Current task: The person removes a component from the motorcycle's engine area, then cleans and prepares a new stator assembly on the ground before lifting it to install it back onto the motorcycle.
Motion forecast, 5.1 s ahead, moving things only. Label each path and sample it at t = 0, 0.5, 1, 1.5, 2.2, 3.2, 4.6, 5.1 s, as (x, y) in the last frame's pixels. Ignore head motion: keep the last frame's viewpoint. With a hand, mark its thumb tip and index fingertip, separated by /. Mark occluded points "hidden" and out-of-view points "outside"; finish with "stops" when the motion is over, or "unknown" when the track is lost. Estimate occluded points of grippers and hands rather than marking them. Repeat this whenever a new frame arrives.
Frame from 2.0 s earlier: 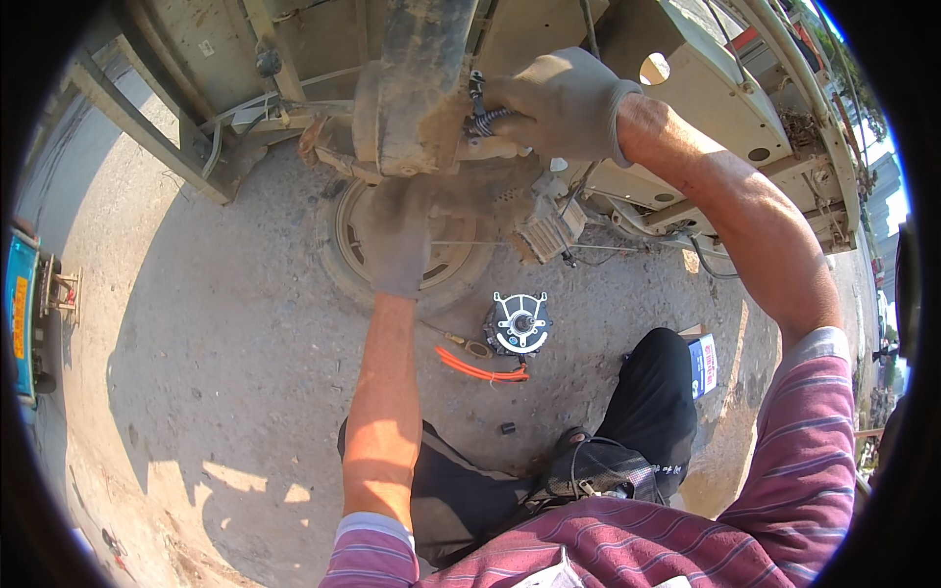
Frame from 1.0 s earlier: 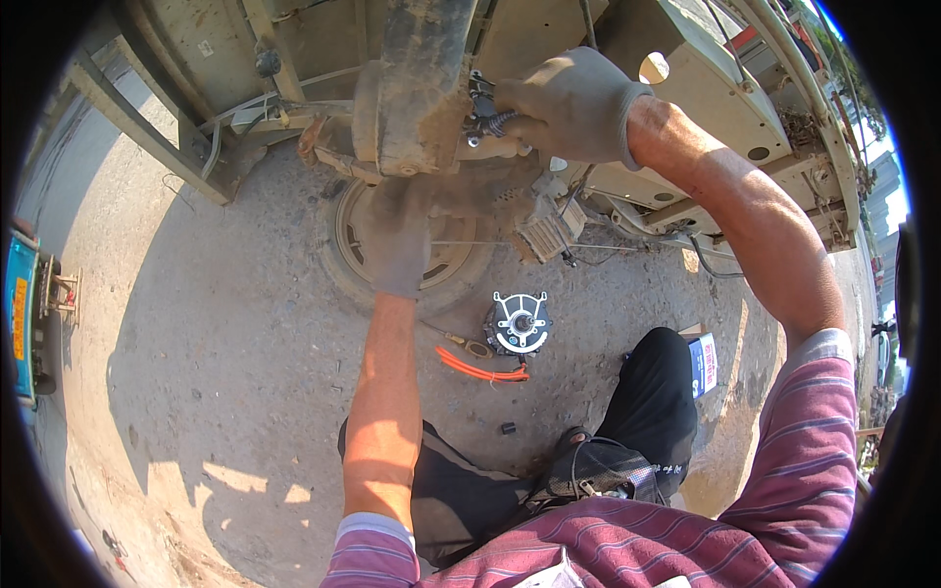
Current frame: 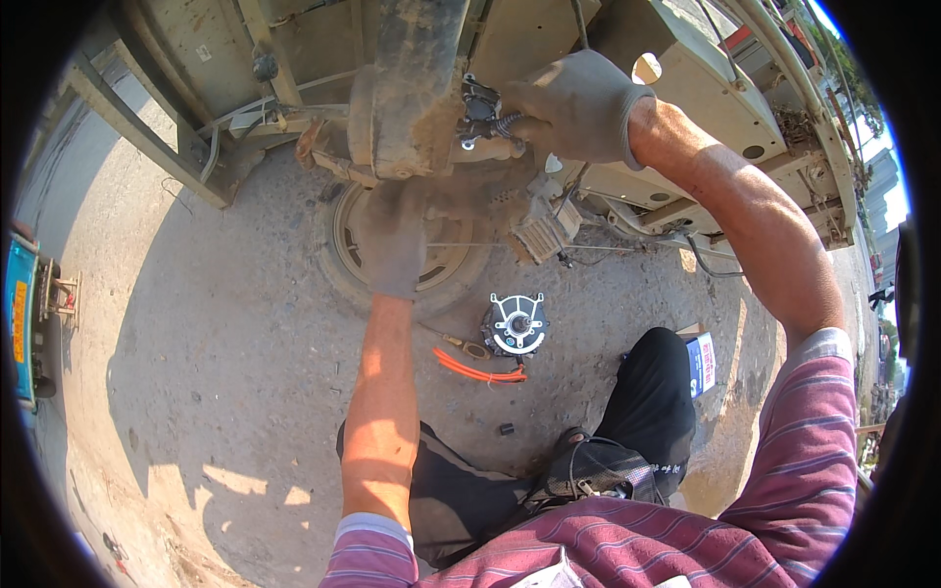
dark blue striped sealant tube: (506, 122) (511, 121) (515, 119) (520, 118) (517, 121) (548, 102) (552, 125) (554, 121)
left hand: (414, 187)/(414, 182) (386, 182)/(392, 177) (385, 179)/(387, 170) (410, 189)/(413, 185) stops
right hand: (520, 128)/(519, 106) (520, 147)/(503, 130) (511, 157)/(522, 127) (534, 121)/(528, 105) (532, 127)/(527, 109) (548, 111)/(549, 96) (562, 131)/(556, 108) (566, 129)/(554, 105)

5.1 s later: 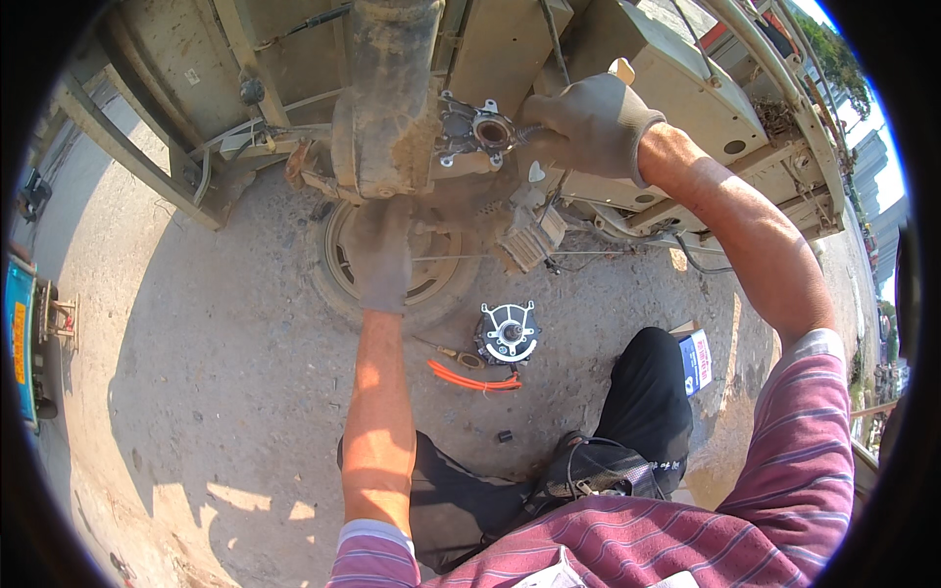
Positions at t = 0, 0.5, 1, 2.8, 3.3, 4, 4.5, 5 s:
dark blue striped sealant tube: (531, 132) (533, 137) (535, 138) (535, 121) (531, 115) stops
right hand: (543, 140)/(531, 116) (544, 147)/(528, 118) (544, 146)/(545, 124) (542, 125)/(550, 111) (536, 117)/(544, 105) (532, 116)/(538, 104) (535, 115)/(530, 99) (547, 120)/(538, 103)

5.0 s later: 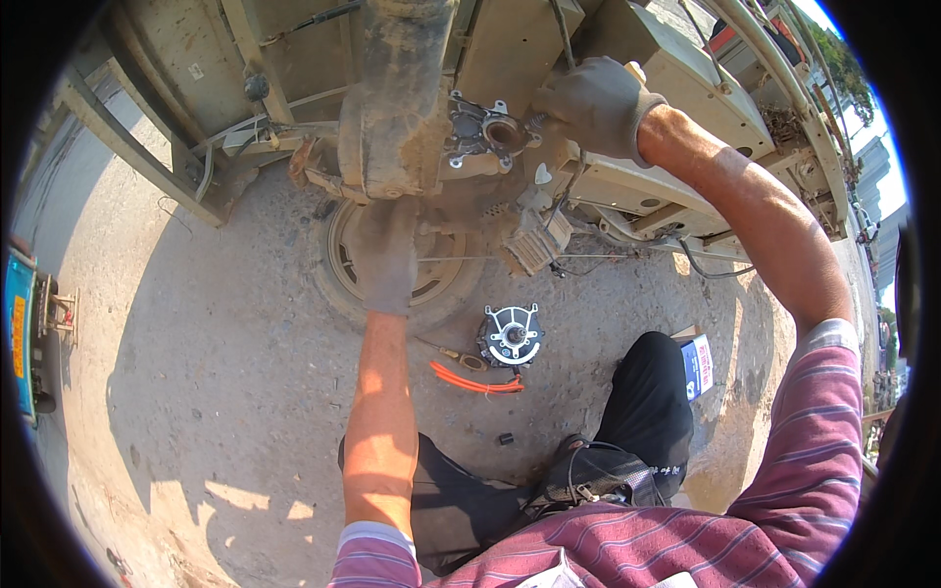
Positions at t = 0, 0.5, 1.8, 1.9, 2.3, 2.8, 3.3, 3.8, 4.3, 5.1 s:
dark blue striped sealant tube: (543, 113) (543, 118) (549, 149) (549, 145) (535, 84) (530, 97) (526, 100) (524, 100) (515, 99) (506, 98)
right hand: (556, 122)/(547, 105) (556, 120)/(547, 107) (563, 155)/(559, 135) (563, 153)/(556, 131) (549, 91)/(537, 75) (545, 99)/(531, 88) (545, 98)/(533, 89) (543, 97)/(530, 89) (527, 97)/(523, 87) (524, 100)/(517, 85)

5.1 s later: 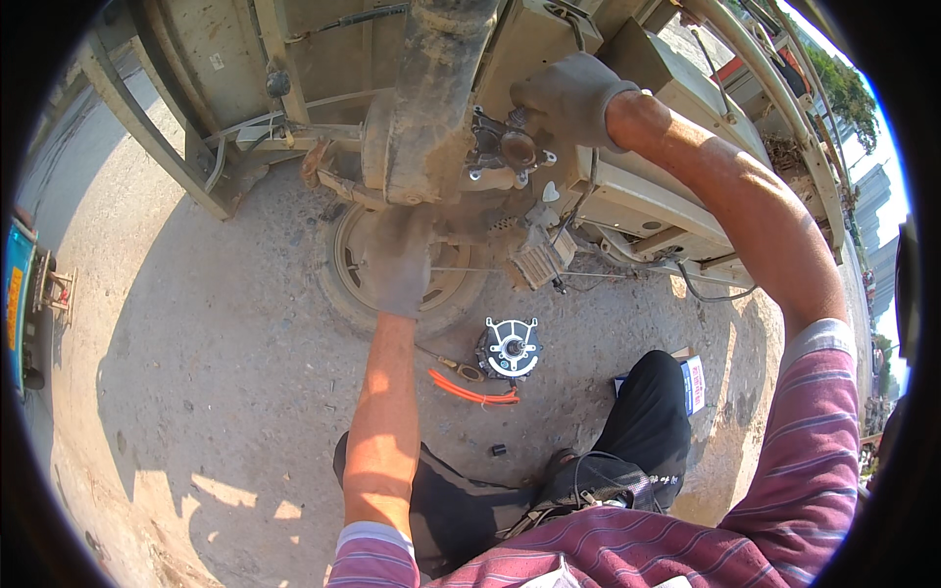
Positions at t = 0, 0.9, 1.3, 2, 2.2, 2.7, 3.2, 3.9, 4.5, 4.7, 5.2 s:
dark blue striped sealant tube: (523, 116) (523, 122) (525, 119) (521, 115) (519, 113) (501, 103) (487, 101) (487, 101) stops
right hand: (541, 120)/(535, 104) (535, 123)/(536, 116) (541, 123)/(530, 110) (538, 117)/(529, 104) (535, 116)/(528, 103) (523, 108)/(512, 98) (489, 103)/(494, 93) (487, 102)/(492, 93) (502, 101)/(497, 95) (524, 117)/(501, 91) (506, 103)/(499, 92)

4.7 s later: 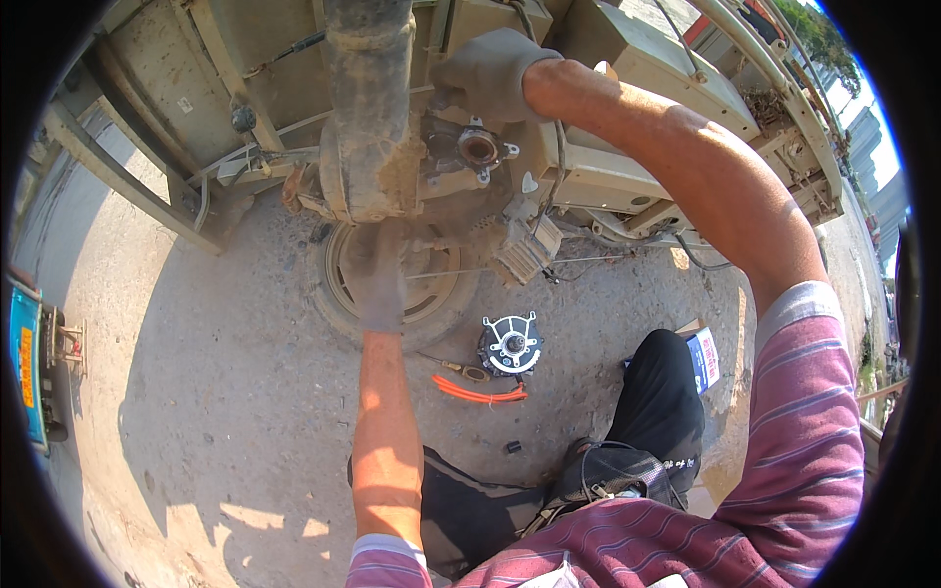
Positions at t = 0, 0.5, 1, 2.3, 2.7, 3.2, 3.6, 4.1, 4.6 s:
dark blue striped sealant tube: (445, 98) (449, 99) (460, 92) (494, 113) (504, 110) (516, 118) (520, 124) (529, 127) (588, 251)
right hand: (482, 112)/(456, 90) (461, 102)/(454, 91) (472, 96)/(465, 86) (501, 117)/(500, 108) (512, 120)/(514, 105) (515, 127)/(524, 112) (526, 128)/(523, 112) (532, 129)/(529, 116) (577, 261)/(572, 247)

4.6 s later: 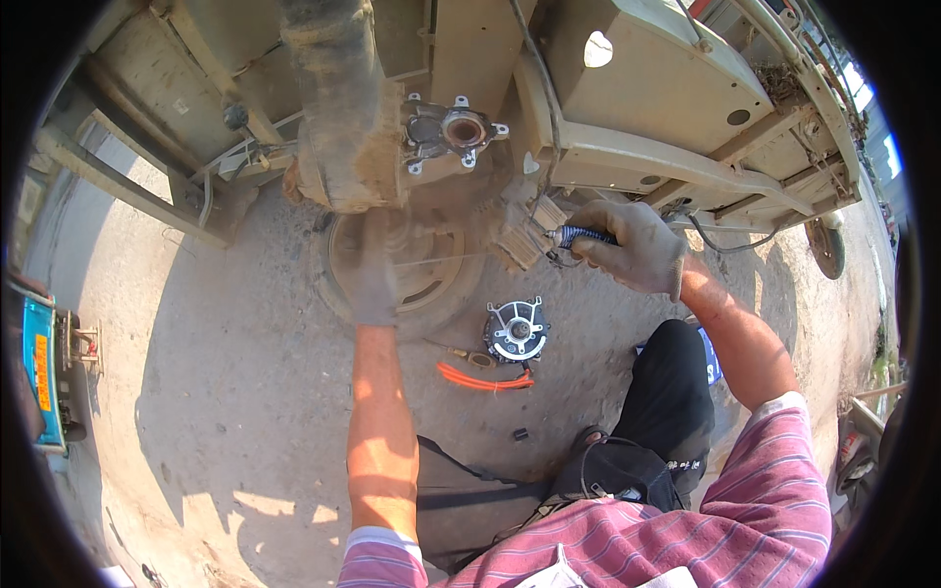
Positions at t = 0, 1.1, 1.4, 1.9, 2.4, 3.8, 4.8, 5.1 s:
dark blue striped sealant tube: (588, 235) (523, 117) (520, 117) (514, 104) (582, 309) (556, 325) stops
left hand: (373, 213)/(373, 203) (375, 212)/(378, 205) (376, 212)/(378, 205) (373, 210)/(375, 204) (380, 221)/(380, 218) (590, 420)/(577, 422) stops
right hand: (576, 246)/(572, 231) (533, 125)/(527, 108) (535, 121)/(528, 108) (540, 98)/(526, 84) (576, 314)/(575, 309) (555, 329)/(561, 322) stops

